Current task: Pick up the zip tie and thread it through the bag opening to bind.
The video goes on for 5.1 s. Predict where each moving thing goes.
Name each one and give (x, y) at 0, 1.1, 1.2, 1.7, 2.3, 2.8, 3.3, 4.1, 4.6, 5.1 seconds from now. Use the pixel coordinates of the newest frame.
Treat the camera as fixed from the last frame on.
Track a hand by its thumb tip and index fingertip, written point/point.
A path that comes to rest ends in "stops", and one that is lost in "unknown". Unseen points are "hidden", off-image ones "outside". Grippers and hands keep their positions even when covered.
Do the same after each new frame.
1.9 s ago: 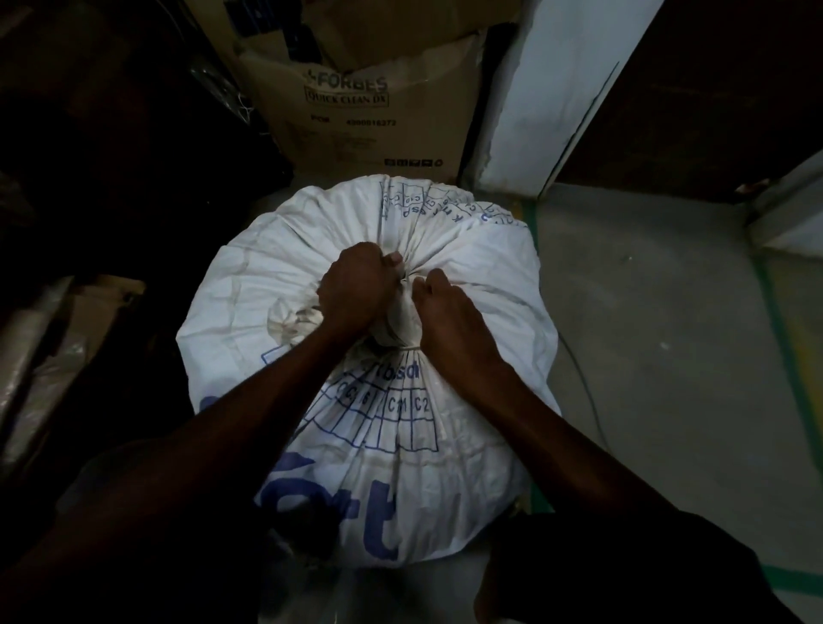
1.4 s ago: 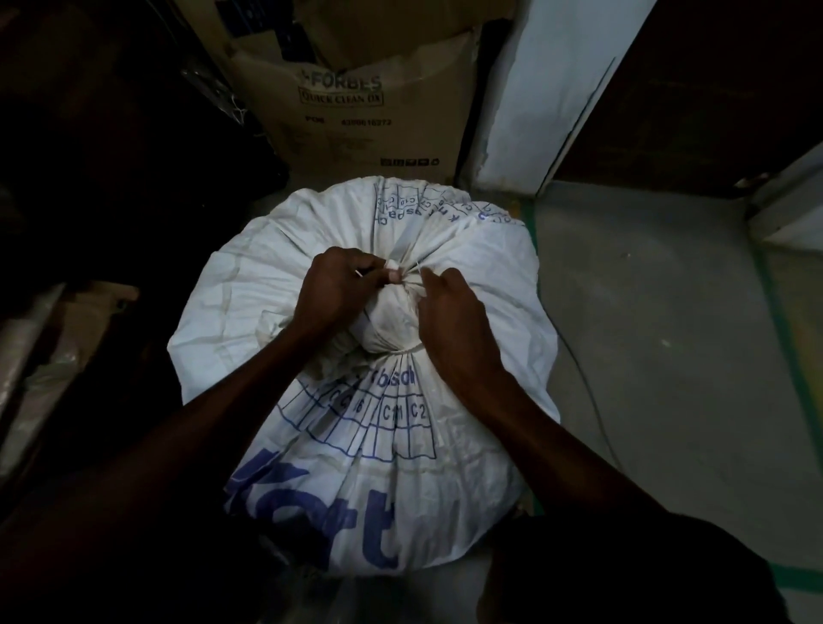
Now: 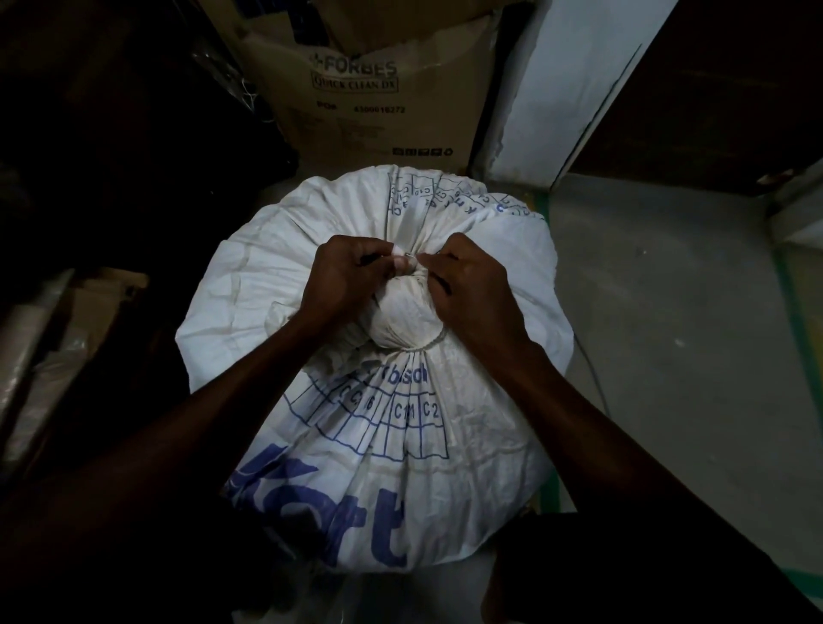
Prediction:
white zip tie: (409, 259) (426, 286) (426, 286) (416, 274) (424, 273) (430, 264) (426, 267) (416, 273) (418, 289) (420, 292)
left hand: (406, 261)/(410, 258) (420, 244)/(414, 255) (416, 243)/(410, 257) (425, 288)/(419, 261) (418, 297)/(417, 255) (421, 298)/(423, 254) (424, 300)/(426, 254) (421, 297)/(422, 268) (408, 288)/(422, 272) (422, 294)/(424, 280)
right hand: (434, 269)/(425, 259) (433, 329)/(439, 311) (440, 323)/(436, 307) (424, 281)/(423, 284) (446, 259)/(447, 261) (441, 224)/(440, 227) (437, 241)/(434, 240) (420, 252)/(415, 253) (417, 324)/(413, 313) (423, 317)/(435, 310)

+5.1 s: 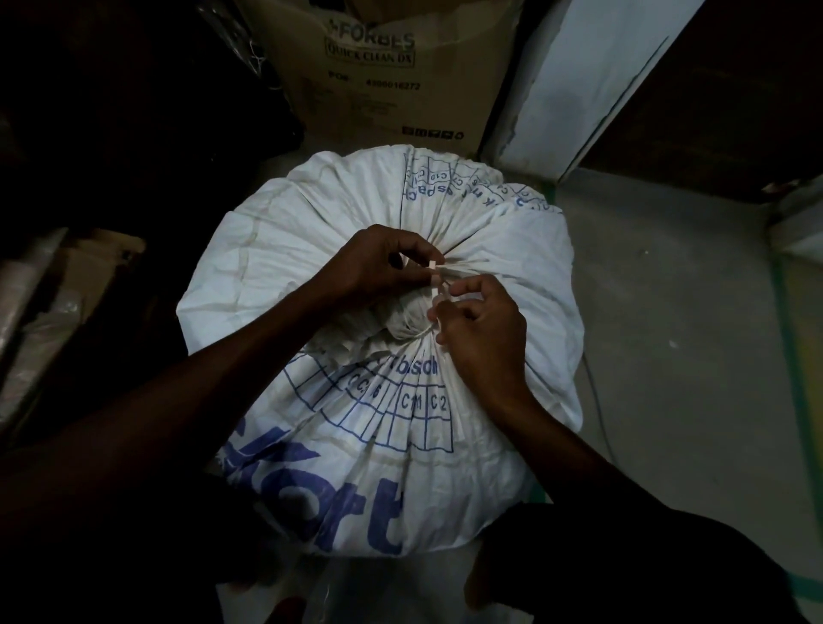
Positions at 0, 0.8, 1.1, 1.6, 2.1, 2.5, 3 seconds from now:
white zip tie: (435, 275) (438, 274) (438, 273) (434, 268) (440, 272) (456, 268) (464, 266)
left hand: (436, 278)/(438, 264) (442, 277)/(441, 264) (436, 286)/(445, 257) (435, 288)/(443, 260) (435, 287)/(447, 257) (440, 297)/(442, 258) (332, 382)/(375, 249)
right hand: (437, 301)/(450, 295) (426, 299)/(441, 307) (426, 286)/(438, 281) (435, 291)/(446, 299) (448, 287)/(452, 280) (476, 282)/(482, 273) (478, 286)/(478, 277)

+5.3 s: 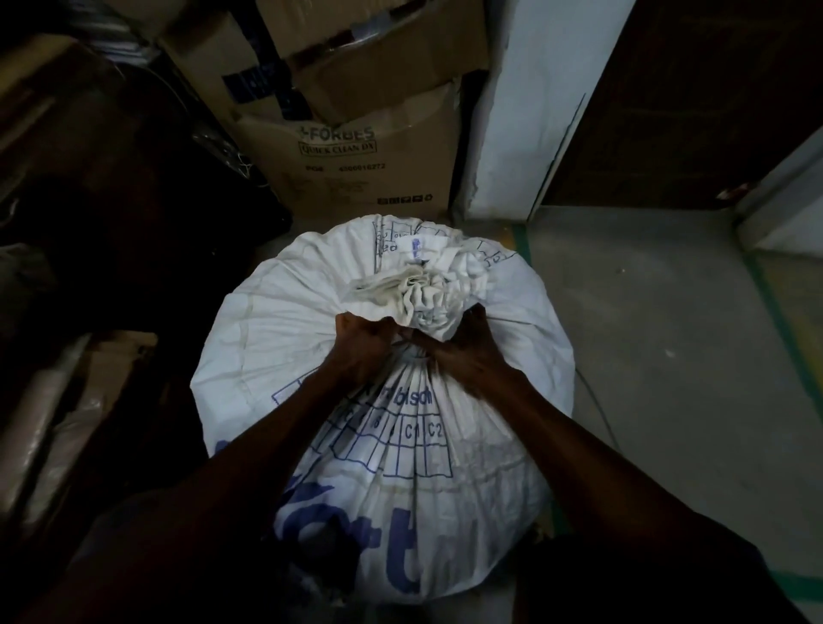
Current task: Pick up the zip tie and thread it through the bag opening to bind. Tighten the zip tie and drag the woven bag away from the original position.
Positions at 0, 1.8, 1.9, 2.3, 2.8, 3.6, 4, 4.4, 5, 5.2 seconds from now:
white woven sack with blue print: (385, 399) (385, 382) (385, 359) outside hidden hidden hidden hidden hidden hidden

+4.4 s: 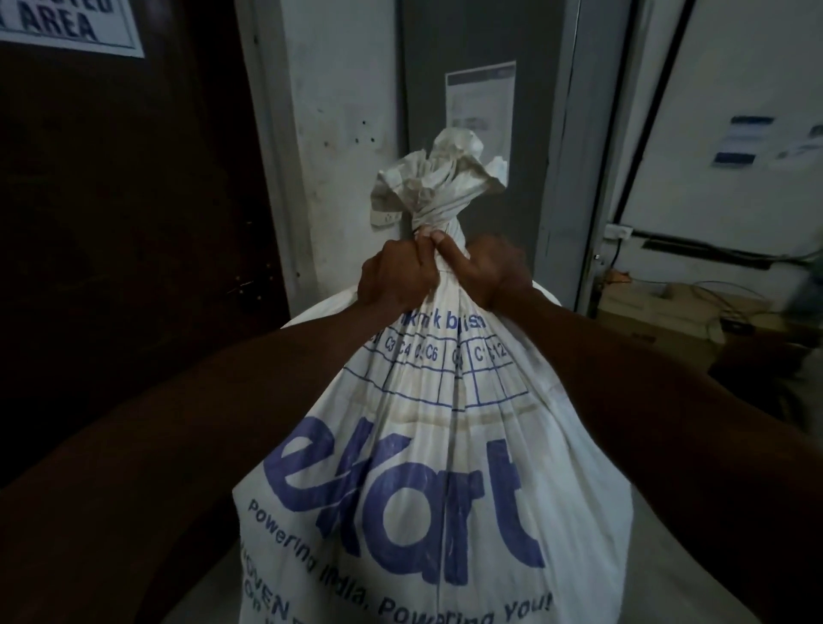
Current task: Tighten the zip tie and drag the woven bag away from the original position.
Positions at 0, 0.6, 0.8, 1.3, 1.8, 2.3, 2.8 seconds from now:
white woven sack with blue print: (435, 431) (460, 345) (455, 346) (432, 408) (422, 462) (422, 491) (422, 500)
left hand: (426, 229)/(422, 260) (436, 224)/(429, 240) (435, 239)/(430, 253) (421, 352)/(418, 355) (415, 417)/(412, 426) (417, 457)/(413, 468) (418, 469)/(414, 479)
right hand: (436, 235)/(469, 274) (446, 224)/(464, 249) (444, 239)/(464, 262) (429, 345)/(445, 358) (421, 420)/(441, 432) (425, 456)/(441, 467) (426, 470)/(439, 476)

